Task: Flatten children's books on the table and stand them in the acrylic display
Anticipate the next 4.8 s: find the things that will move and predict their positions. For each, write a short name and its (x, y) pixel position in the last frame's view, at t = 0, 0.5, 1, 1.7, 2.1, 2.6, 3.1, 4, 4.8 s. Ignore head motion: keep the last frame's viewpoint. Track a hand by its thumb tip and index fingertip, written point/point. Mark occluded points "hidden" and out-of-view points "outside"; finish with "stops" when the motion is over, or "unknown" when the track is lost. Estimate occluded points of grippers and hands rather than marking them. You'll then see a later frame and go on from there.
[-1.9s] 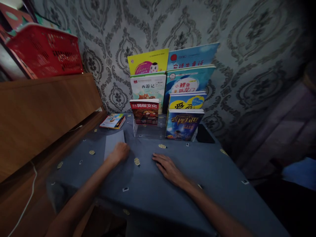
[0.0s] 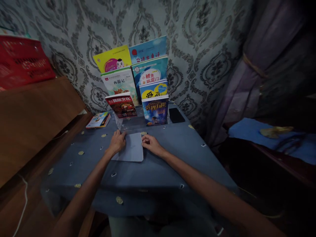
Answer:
plain grey notebook: (128, 147) (136, 153) (152, 144) (167, 148) stops
left hand: (123, 140)/(126, 135) (125, 149)/(124, 150) (143, 148)/(138, 148) (151, 148)/(151, 150) (154, 144)/(155, 139) (154, 143)/(155, 139) (154, 143)/(155, 139) (157, 149)/(155, 140) (159, 179)/(160, 166)
right hand: (141, 145)/(142, 142) (148, 137)/(147, 135) (158, 129)/(158, 128) (169, 133)/(168, 131) (170, 135)/(170, 127) (160, 141)/(157, 135) (167, 139)/(165, 132) (170, 157)/(167, 146) (171, 156)/(168, 146)

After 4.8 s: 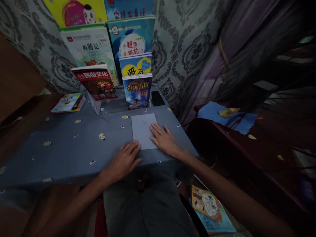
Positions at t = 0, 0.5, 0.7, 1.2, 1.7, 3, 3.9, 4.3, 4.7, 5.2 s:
left hand: (140, 158)/(141, 147) (138, 134)/(138, 127) (138, 129)/(137, 122) (137, 127)/(136, 121) (137, 128)/(136, 121) (138, 152)/(144, 150) (137, 137)/(139, 133) (134, 125)/(136, 121) (134, 124)/(136, 121) (133, 122)/(133, 116)
right hand: (151, 137)/(148, 128) (151, 137)/(149, 128) (149, 135)/(147, 127) (144, 123)/(143, 117) (148, 124)/(147, 117) (152, 157)/(144, 147) (162, 156)/(156, 147) (162, 153)/(156, 146) (156, 140)/(152, 135) (151, 127)/(148, 122)

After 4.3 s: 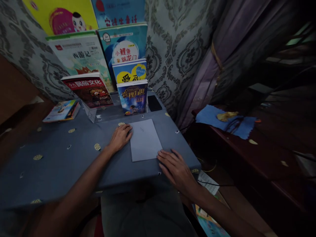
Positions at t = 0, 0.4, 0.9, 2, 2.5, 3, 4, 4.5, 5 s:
left hand: (131, 132)/(133, 129) (131, 132)/(132, 128) (130, 130)/(130, 123) (131, 144)/(137, 143) (130, 145)/(138, 144) (134, 141)/(137, 136) (134, 141)/(136, 135) (134, 141)/(136, 135) (136, 157)/(139, 151)
right hand: (161, 164)/(154, 157) (154, 149)/(150, 144) (148, 135)/(145, 128) (156, 140)/(154, 138) (162, 141)/(152, 143) (137, 135)/(127, 127) (152, 141)/(146, 132) (157, 158)/(149, 149) (157, 158)/(149, 150)

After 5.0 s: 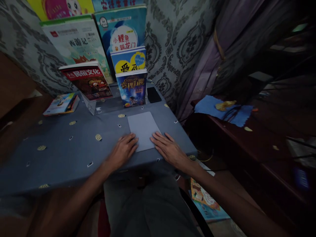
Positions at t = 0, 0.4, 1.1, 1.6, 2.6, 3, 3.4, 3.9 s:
plain grey notebook: (145, 131) (145, 131) (145, 130) (146, 145) (139, 113) (128, 109) (104, 100) (79, 69)
left hand: (137, 145)/(139, 140) (141, 155)/(146, 149) (143, 159)/(145, 146) (137, 172)/(143, 161) (127, 123)/(129, 122) (118, 119)/(119, 117) (97, 111)/(98, 108) (73, 82)/(71, 76)
right hand: (156, 146)/(149, 140) (155, 151)/(145, 145) (162, 148)/(155, 139) (168, 164)/(157, 159) (148, 117)/(152, 123) (137, 114)/(139, 118) (117, 104)/(119, 107) (97, 74)/(97, 77)

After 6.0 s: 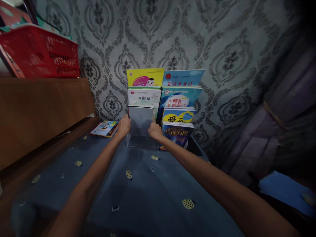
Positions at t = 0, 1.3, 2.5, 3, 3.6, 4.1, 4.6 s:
small book with a girl in blue on the cover: (104, 128) (102, 128) (101, 157) (113, 166) (150, 182) (180, 185) (181, 186)
left hand: (130, 119)/(130, 118) (109, 136)/(108, 133) (82, 151)/(84, 151) (106, 155)/(107, 150) (144, 165)/(144, 158) (171, 166)/(172, 160) (159, 162)/(164, 150)
right hand: (149, 129)/(148, 129) (149, 174)/(145, 165) (149, 179)/(143, 175) (149, 180)/(142, 175) (179, 175)/(173, 167) (194, 174)/(187, 166) (166, 171)/(158, 164)

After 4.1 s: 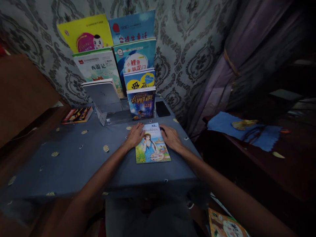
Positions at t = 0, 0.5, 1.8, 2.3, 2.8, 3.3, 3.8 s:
left hand: (144, 131)/(144, 126) (133, 130)/(135, 120) (152, 132)/(155, 127) (163, 148)/(169, 146) (166, 161)/(175, 160) (135, 128)/(140, 127) (134, 129)/(140, 127)
right hand: (162, 131)/(157, 127) (139, 136)/(131, 133) (159, 122)/(155, 117) (159, 122)/(154, 117) (159, 122)/(155, 118) (156, 128)/(151, 122) (141, 136)/(131, 132)

